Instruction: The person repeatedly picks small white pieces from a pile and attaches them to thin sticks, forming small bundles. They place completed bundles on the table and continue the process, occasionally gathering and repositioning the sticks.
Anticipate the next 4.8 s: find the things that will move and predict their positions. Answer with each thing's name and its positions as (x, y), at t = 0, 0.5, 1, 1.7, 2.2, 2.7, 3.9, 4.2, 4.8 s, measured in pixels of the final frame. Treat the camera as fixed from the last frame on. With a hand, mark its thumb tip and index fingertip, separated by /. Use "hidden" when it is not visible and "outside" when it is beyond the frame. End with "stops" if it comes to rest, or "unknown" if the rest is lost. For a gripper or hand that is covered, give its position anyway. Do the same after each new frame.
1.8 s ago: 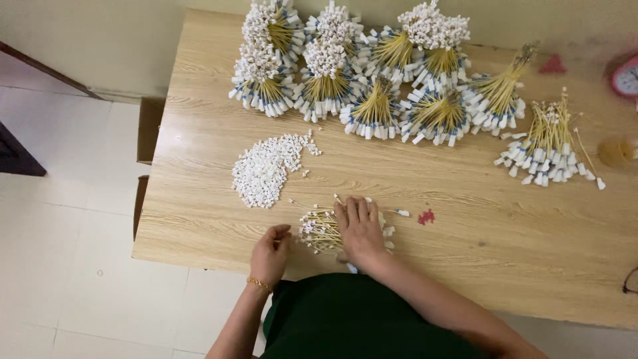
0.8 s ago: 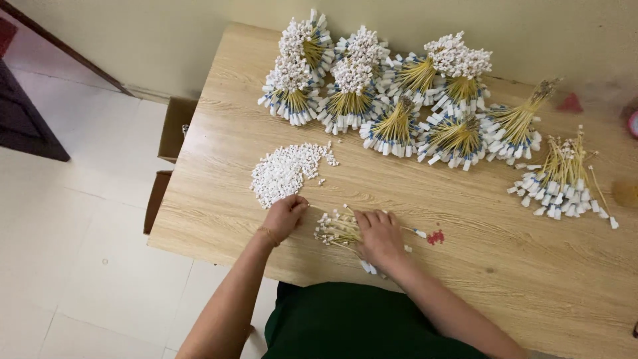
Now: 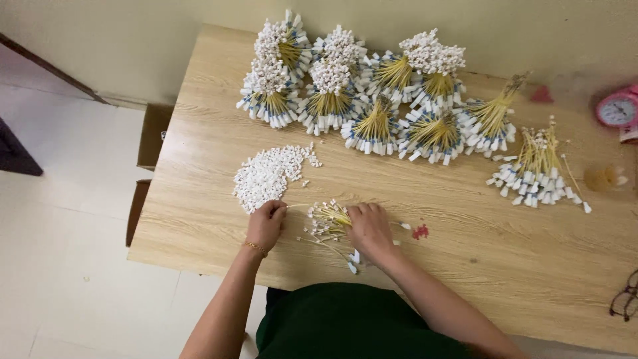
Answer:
large bundle of yellow sticks with white tips: (343, 217) (403, 175) (415, 164) (412, 162) (396, 174) (357, 137) (387, 189) (391, 204) (396, 196)
left hand: (287, 211)/(288, 209) (307, 230)/(306, 226) (347, 224)/(348, 209) (389, 179)/(388, 153) (401, 189)/(410, 186) (339, 102)/(366, 133) (400, 183)/(397, 204) (414, 197)/(412, 212) (417, 195)/(410, 212)
right hand: (345, 228)/(347, 213) (400, 172)/(393, 163) (408, 162)/(404, 160) (415, 143)/(396, 142) (376, 165)/(386, 155) (422, 148)/(388, 141) (398, 155)/(407, 120) (417, 125)/(385, 109) (413, 147)/(388, 115)

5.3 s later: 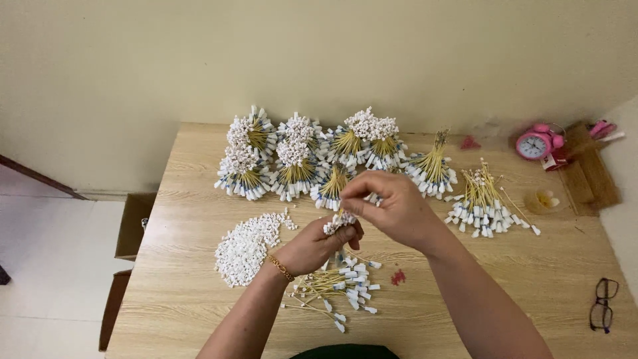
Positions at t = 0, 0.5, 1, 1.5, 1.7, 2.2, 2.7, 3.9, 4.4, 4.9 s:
large bundle of yellow sticks with white tips: (339, 234) (337, 231) (310, 234) (284, 269) (294, 265) (294, 253) (276, 215) (281, 209) (282, 207) (289, 219)
left hand: (353, 229)/(356, 241) (352, 224)/(352, 241) (324, 215)/(330, 222) (293, 246)/(301, 252) (310, 247)/(317, 254) (307, 236)/(314, 243) (256, 187)/(267, 186) (244, 191)/(255, 192) (246, 193)/(257, 192) (276, 191)/(299, 200)
right hand: (345, 204)/(340, 198) (350, 203)/(333, 161) (365, 186)/(349, 165) (307, 219)/(300, 218) (291, 221)/(281, 208) (291, 227)/(281, 212) (302, 232)/(309, 226) (286, 244)/(306, 234) (295, 236)/(308, 222) (318, 226)/(323, 225)

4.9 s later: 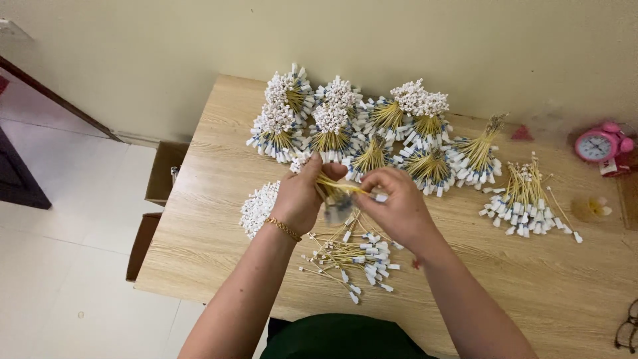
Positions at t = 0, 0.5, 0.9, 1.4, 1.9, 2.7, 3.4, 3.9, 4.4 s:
large bundle of yellow sticks with white tips: (327, 185) (324, 174) (326, 176) (330, 179) (334, 186) (328, 230) (293, 259) (287, 261) (280, 263)
small bunch of yellow sticks with white tips: (351, 252) (351, 252) (351, 252) (351, 252) (351, 252) (351, 252) (351, 252) (351, 252) (344, 241)
left hand: (316, 155)/(339, 168) (301, 144)/(314, 149) (304, 146)/(318, 149) (311, 153)/(321, 158) (325, 162)/(331, 173) (343, 224)/(342, 231) (298, 233)/(308, 243) (290, 234)/(301, 241) (278, 235)/(290, 240)
right hand: (357, 197)/(363, 197) (348, 203)/(339, 195) (345, 194)/(352, 190) (351, 203)/(358, 195) (354, 198)/(357, 190) (344, 206)/(332, 193) (363, 211)/(367, 215) (357, 200)/(360, 209) (348, 236)/(339, 230)

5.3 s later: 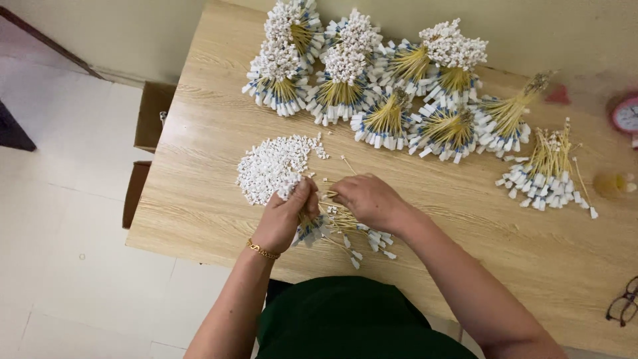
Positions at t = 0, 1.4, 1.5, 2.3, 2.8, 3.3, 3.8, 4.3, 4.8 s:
large bundle of yellow sticks with white tips: (301, 211) (249, 228) (247, 234) (287, 237) (311, 202) (336, 189) (315, 159) (313, 162) (338, 173)
small bunch of yellow sticks with white tips: (347, 209) (356, 191) (357, 187) (371, 185) (398, 168) (395, 164) (391, 172) (397, 159) (373, 160)
left hand: (306, 179)/(318, 194) (222, 195)/(238, 195) (219, 201)/(235, 199) (283, 203)/(286, 195) (318, 165)/(327, 166) (355, 157)/(361, 154) (335, 128)/(343, 135) (330, 128)/(340, 136) (359, 154)/(364, 161)
right hand: (332, 200)/(337, 203) (349, 191)/(355, 189) (352, 190)/(356, 188) (368, 183)/(369, 176) (391, 157)/(387, 171) (393, 157)/(392, 163) (384, 161)/(386, 186) (398, 160)/(392, 163) (380, 165)/(379, 176)

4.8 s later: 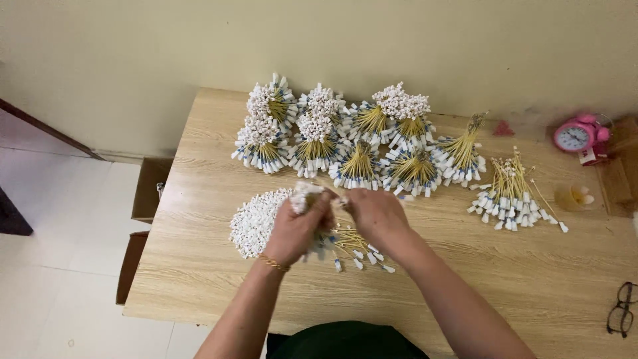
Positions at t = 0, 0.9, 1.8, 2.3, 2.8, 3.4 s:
large bundle of yellow sticks with white tips: (312, 217) (312, 222) (304, 224) (324, 235) (321, 242) (326, 269)
small bunch of yellow sticks with white tips: (345, 204) (343, 217) (347, 214) (338, 225) hidden hidden
left hand: (326, 200)/(333, 205) (337, 205)/(331, 223) (318, 204)/(324, 210) (350, 238)/(342, 225) (336, 229)/(339, 234) (338, 245)/(337, 245)
right hand: (349, 207)/(352, 217) (348, 219)/(349, 227) (343, 206)/(335, 211) (340, 214)/(332, 205) (313, 225)/(326, 193) (321, 239)/(314, 234)

